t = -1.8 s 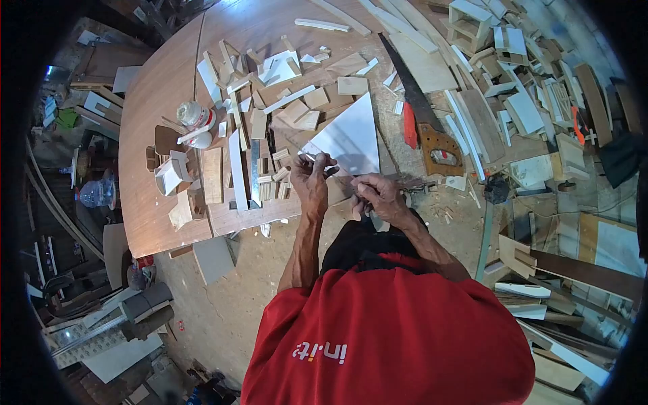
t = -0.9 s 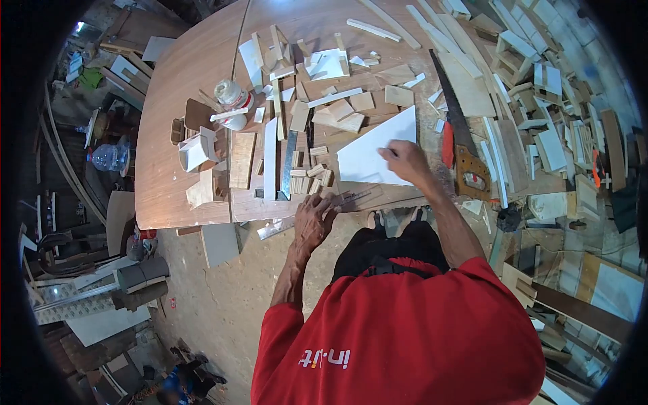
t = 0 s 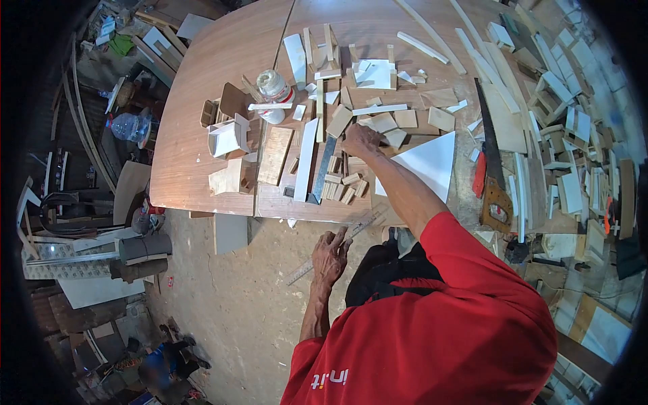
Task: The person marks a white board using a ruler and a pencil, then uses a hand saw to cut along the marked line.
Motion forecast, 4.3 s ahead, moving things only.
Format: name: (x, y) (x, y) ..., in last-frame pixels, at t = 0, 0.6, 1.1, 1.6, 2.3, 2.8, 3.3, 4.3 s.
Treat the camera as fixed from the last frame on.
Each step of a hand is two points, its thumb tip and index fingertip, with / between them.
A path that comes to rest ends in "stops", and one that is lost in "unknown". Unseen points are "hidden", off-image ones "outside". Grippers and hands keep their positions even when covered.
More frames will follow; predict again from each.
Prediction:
clear plastic ruler: (337, 242) (371, 210) (390, 194) (395, 190) stops
dark pencil: (345, 160) (461, 176) (466, 207) (469, 206) (466, 214) stops
left hand: (350, 242)/(344, 228) (379, 217)/(387, 200) (403, 200)/(413, 188) (408, 199)/(416, 186) (414, 203)/(423, 187) (412, 196)/(421, 185) (413, 197)/(419, 187) (415, 203)/(421, 187)
right hand: (344, 143)/(352, 138) (447, 173)/(442, 168) (445, 204)/(455, 191) (448, 206)/(455, 187) (450, 207)/(454, 197) stops

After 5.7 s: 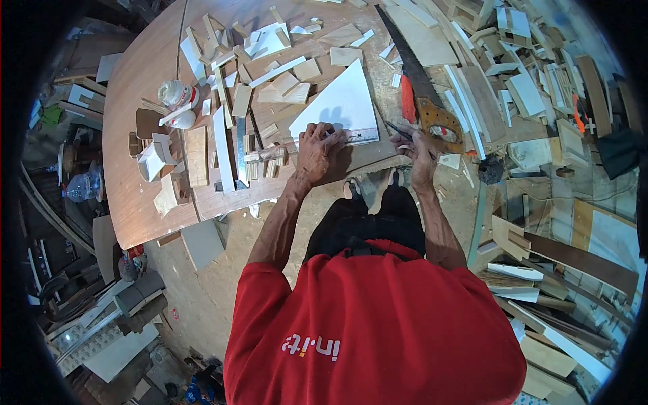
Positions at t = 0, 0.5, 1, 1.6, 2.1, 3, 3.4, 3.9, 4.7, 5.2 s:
dark pencil: (407, 136) (407, 146) (403, 145) (408, 146) (396, 148) stops
right hand: (419, 130)/(401, 130) (390, 137)/(385, 133) (388, 140)/(383, 135) (392, 136)/(388, 130) (379, 145)/(376, 141) stops

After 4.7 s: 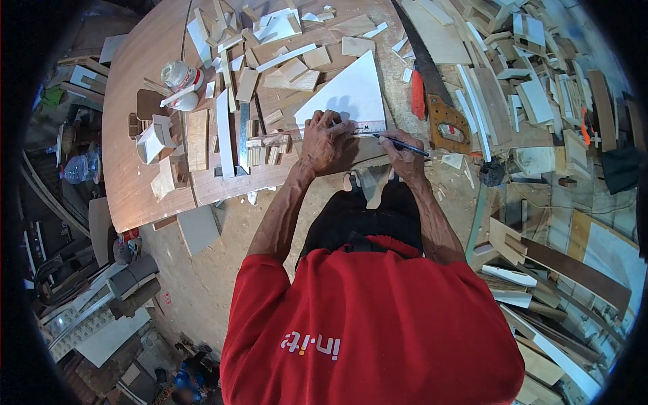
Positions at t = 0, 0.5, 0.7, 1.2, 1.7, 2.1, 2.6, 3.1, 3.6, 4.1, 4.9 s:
clear plastic ruler: (316, 135) (316, 134) (315, 135) (316, 134) (316, 134) (317, 108) (317, 96) (324, 116) (319, 101) stops
white angled board: (351, 100) (351, 100) (351, 100) (351, 100) (351, 100) (351, 100) (352, 103) (360, 117) stops
left hand: (350, 138)/(352, 128) (349, 138)/(352, 125) (350, 139)/(352, 125) (351, 139)/(353, 128) (350, 138)/(351, 127) (340, 110)/(343, 95) (340, 93)/(346, 80) (350, 110)/(355, 98) (344, 98)/(347, 87) (341, 96)/(349, 82) (343, 94)/(351, 81)
right hand: (384, 140)/(383, 136) (384, 140)/(382, 135) (384, 139)/(382, 134) (384, 139)/(383, 135) (387, 138)/(384, 134) (394, 126)/(397, 116) (382, 131)/(387, 112) (392, 145)/(394, 126) stops

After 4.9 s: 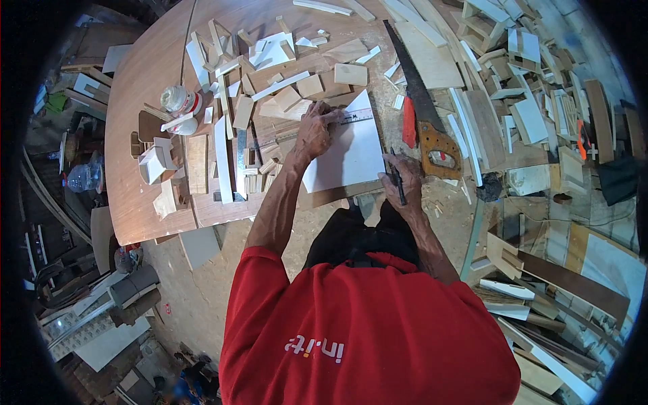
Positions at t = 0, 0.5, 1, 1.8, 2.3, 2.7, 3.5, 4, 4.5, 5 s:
clear plastic ruler: (314, 128) (314, 128) (313, 129) (313, 128) (312, 129) (312, 129) (312, 129) (311, 127) (293, 132) (231, 170)
dark pencil: (397, 177) (394, 140) (386, 132) (384, 131) (383, 132) (384, 131) (384, 132) (401, 137) (368, 129) (265, 159)
left hand: (335, 124)/(343, 110) (336, 125)/(342, 111) (333, 128)/(344, 115) (338, 125)/(342, 113) (332, 128)/(345, 115) (332, 128)/(345, 114) (335, 127)/(346, 114) (336, 122)/(343, 111) (318, 111)/(323, 108) (228, 149)/(230, 141)
right hand: (384, 173)/(388, 156) (380, 129)/(376, 124) (371, 127)/(370, 123) (371, 127)/(370, 124) (370, 127)/(369, 124) (371, 127)/(370, 124) (370, 128)/(369, 124) (382, 125)/(382, 122) (358, 130)/(361, 142) (267, 170)/(286, 163)

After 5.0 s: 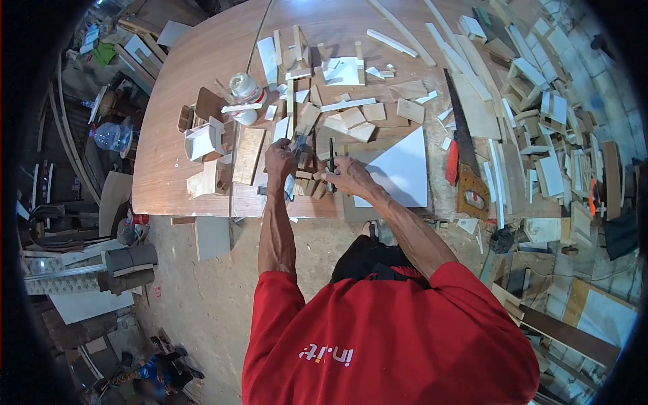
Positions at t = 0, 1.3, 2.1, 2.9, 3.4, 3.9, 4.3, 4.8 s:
clear plastic ruler: (289, 167) (285, 186) (294, 173) (287, 185) (287, 185) (291, 183) (307, 182) (325, 172)
dark pencil: (332, 164) (315, 154) stops
steel try square: (290, 184) (290, 184) (290, 184) (290, 184) (290, 184) (294, 168) stops
long white wood strip: (279, 137) (279, 137) (279, 137) (279, 137) (279, 137) (279, 137) (279, 137) (274, 156)
left hand: (287, 148)/(289, 142) (352, 163)/(353, 150) (293, 172)/(285, 160) (327, 171)/(323, 161) (280, 209)/(262, 199) (280, 209)/(268, 201) (300, 205)/(292, 197) (286, 202)/(280, 189)
right hand: (323, 176)/(341, 175) (457, 181)/(462, 174) (428, 202)/(430, 190) (455, 204)/(466, 196) stops

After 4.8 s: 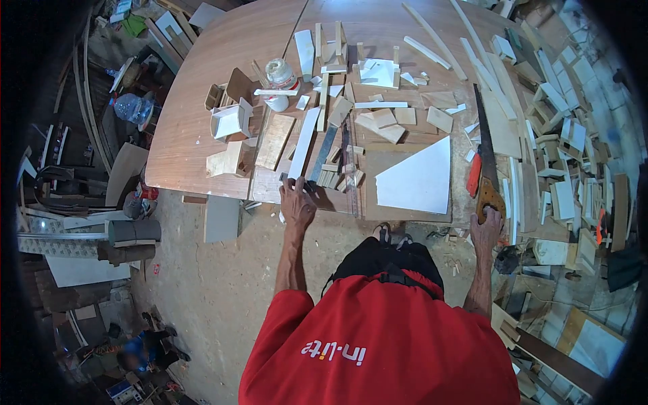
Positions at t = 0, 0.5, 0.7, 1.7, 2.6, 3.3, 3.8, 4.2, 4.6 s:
white angled board: (419, 180) (419, 180) (419, 180) (419, 180) (419, 180) (419, 180) (419, 180) (426, 176) (436, 166)
steel try square: (321, 159) (321, 160) (321, 155) (325, 153) (331, 157) (396, 172) (487, 197) (491, 207) (493, 205)
left hand: (308, 191)/(305, 178) (295, 192)/(297, 175) (299, 190)/(307, 176) (310, 185)/(316, 173) (318, 191)/(322, 183) (377, 224)/(384, 209) (452, 237)/(463, 218) (414, 207)/(401, 152) (420, 167)/(413, 164)
right hand: (475, 216)/(486, 210) (475, 216)/(487, 210) (475, 216)/(486, 209) (474, 217)/(485, 211) (474, 217)/(485, 210) (478, 216)/(488, 210) (471, 237)/(463, 236) (476, 246)/(468, 249) (475, 245)/(468, 247)

